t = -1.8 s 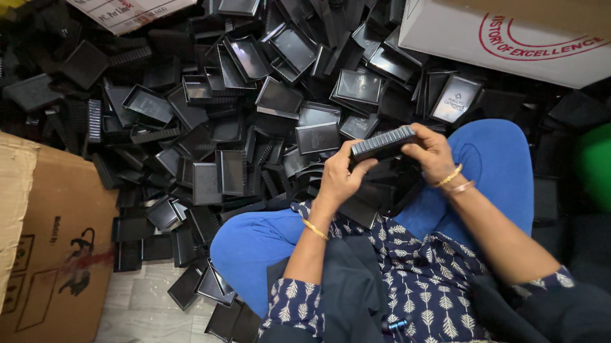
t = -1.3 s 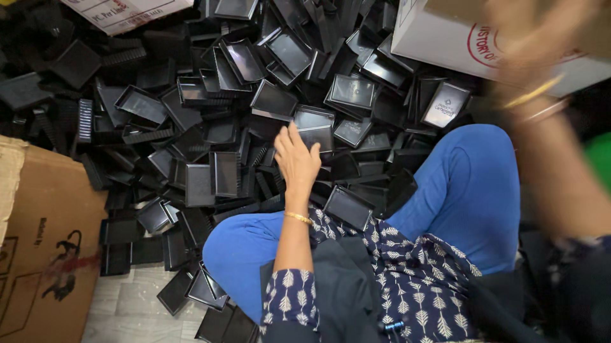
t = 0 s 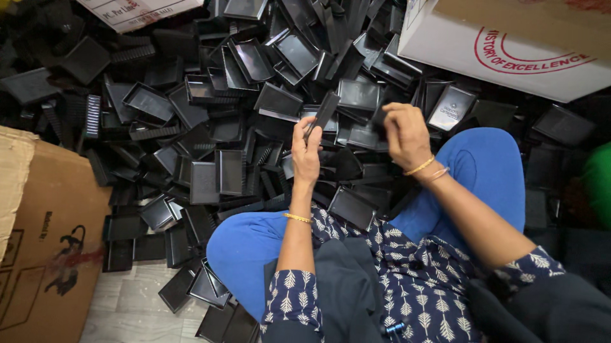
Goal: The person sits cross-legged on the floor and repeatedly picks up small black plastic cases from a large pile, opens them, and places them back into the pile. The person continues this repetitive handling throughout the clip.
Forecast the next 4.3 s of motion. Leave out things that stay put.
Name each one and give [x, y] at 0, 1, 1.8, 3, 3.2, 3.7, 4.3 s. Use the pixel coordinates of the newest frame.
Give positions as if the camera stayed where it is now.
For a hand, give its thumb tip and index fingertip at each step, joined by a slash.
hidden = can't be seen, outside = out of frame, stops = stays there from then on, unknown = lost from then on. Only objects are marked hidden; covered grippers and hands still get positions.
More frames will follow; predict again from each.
glossy black case half: [323, 114] [331, 126] [331, 126] [331, 126] [331, 126] [331, 126] [340, 140]
black plastic case tray: [230, 172] [227, 178] [355, 170] [384, 136] [377, 134] hidden hidden
black ribbed case half: hidden [299, 159] [299, 159] [299, 159] [299, 159] [299, 159] [293, 129]
left hand: [318, 130]/[314, 120] [253, 154]/[222, 146] [351, 145]/[346, 135] [381, 163]/[371, 131] [363, 147]/[354, 131] [280, 147]/[269, 142] [301, 138]/[284, 135]
right hand: [388, 122]/[388, 118] [385, 136]/[391, 127] [382, 171]/[361, 146] [406, 122]/[390, 113] [388, 137]/[386, 129] [454, 41]/[459, 9] [349, 153]/[337, 130]

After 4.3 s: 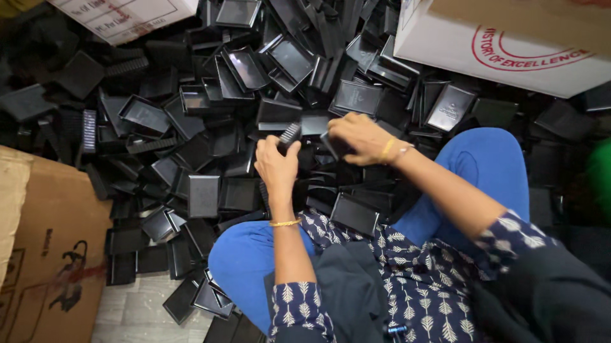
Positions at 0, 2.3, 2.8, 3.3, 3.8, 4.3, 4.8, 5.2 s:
black plastic case with logo: hidden [384, 141] [380, 138] [369, 163] [370, 180] [374, 153] [374, 148] [383, 140]
left hand: [299, 144]/[281, 142] [302, 163]/[284, 154] [305, 143]/[295, 139] [321, 150]/[303, 127] [332, 160]/[313, 135] [383, 167]/[370, 133] [384, 164]/[366, 130] [381, 166]/[371, 133]

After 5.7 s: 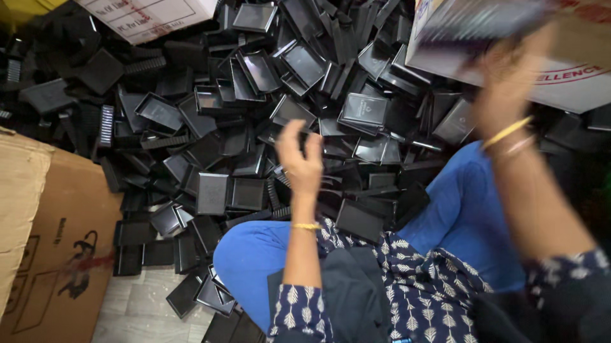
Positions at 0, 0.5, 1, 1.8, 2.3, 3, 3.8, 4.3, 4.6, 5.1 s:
black ribbed plastic case: hidden [369, 149] [365, 159] [364, 165] [377, 151] [380, 147] [379, 145] hidden hidden hidden
black embossed case lid: hidden hidden hidden [252, 161] [252, 161] [252, 161] [252, 161] [255, 156] [254, 158] [274, 135]
black plastic case tray: hidden hidden hidden hidden hidden [335, 160] [335, 160] [335, 160] [330, 162] [363, 154]
left hand: [315, 139]/[297, 126] [288, 160]/[273, 154] [278, 160]/[268, 147] [283, 156]/[246, 143] [276, 154]/[267, 144] [392, 183]/[388, 159] [365, 153]/[357, 135] [272, 151]/[241, 142] [266, 163]/[241, 151] [293, 149]/[264, 131]
right hand: [499, 62]/[514, 42] [376, 155]/[387, 126] [368, 176]/[371, 143] [380, 178]/[376, 162] [383, 158]/[382, 125] [397, 138]/[377, 124] [392, 145]/[384, 132] [447, 64]/[472, 32] [322, 184]/[338, 164] [364, 176]/[366, 140]

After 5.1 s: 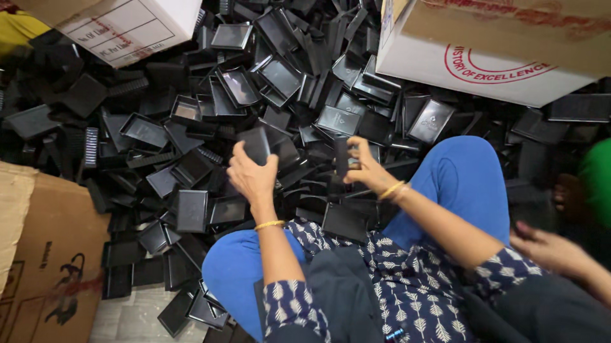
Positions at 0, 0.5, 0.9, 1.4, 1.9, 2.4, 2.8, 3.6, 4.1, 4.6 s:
black embossed case lid: [255, 146] [344, 159] [350, 160] [359, 142] hidden hidden hidden hidden hidden hidden
black plastic case tray: [342, 157] [354, 146] [358, 150] [359, 142] hidden hidden hidden hidden hidden hidden
black plastic case lid: hidden [277, 158] [277, 158] [277, 158] [277, 158] [277, 158] [277, 158] [343, 148] [349, 147] [357, 148]
black ribbed case half: hidden hidden hidden hidden hidden [360, 155] [365, 161] [348, 151] [352, 152] [359, 151]
left hand: [276, 158]/[246, 143] [345, 178]/[338, 143] [348, 182]/[342, 146] [349, 165]/[343, 144] [280, 181]/[264, 182] [345, 180]/[348, 167] [322, 169]/[326, 154] [347, 160]/[327, 147] [355, 169]/[346, 143] [366, 174]/[350, 143]
right hand: [346, 180]/[346, 144] [355, 177]/[356, 130] [358, 180]/[358, 129] [372, 147]/[371, 123] outside [369, 145]/[344, 144] [365, 148]/[355, 134] [372, 148]/[360, 130] [375, 149]/[366, 122] [380, 141]/[362, 124]

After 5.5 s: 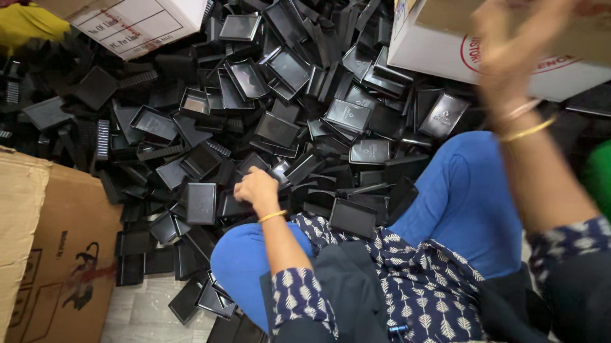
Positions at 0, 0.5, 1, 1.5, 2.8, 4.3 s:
black plastic case: [385, 121] [385, 121] [383, 123] [367, 134] [371, 149] hidden
left hand: [269, 180]/[249, 172] [286, 160]/[287, 152] [314, 161]/[302, 157] [350, 182]/[330, 159] [376, 183]/[377, 161] [315, 163]/[303, 150]
right hand: [488, 22]/outside [370, 170]/[367, 141] [365, 170]/[369, 149] [363, 155]/[369, 112] [384, 137]/[360, 126] [345, 148]/[354, 130]

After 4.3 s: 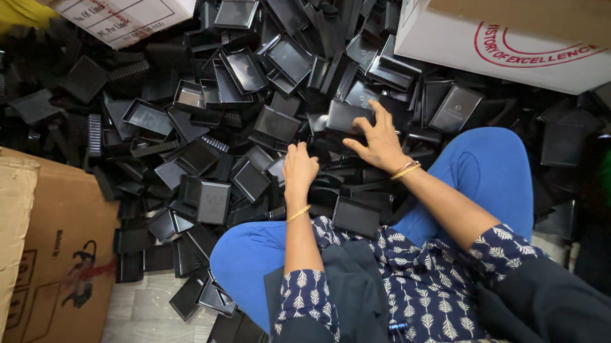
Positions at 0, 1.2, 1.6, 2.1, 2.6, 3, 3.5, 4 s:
black ribbed plastic case: hidden [316, 125] [349, 136] [355, 125] hidden hidden hidden hidden
left hand: [316, 157]/[303, 143] [320, 138]/[297, 125] [359, 157]/[342, 122] [347, 146]/[337, 128] [284, 147]/[256, 145] [292, 137]/[292, 147] [288, 136]/[285, 133] [359, 147]/[354, 133]
right hand: [347, 143]/[357, 123] [356, 155]/[346, 123] [370, 133]/[366, 98] [365, 129]/[361, 110] outside [352, 158]/[356, 129] [354, 142]/[363, 122] [367, 134]/[361, 108]

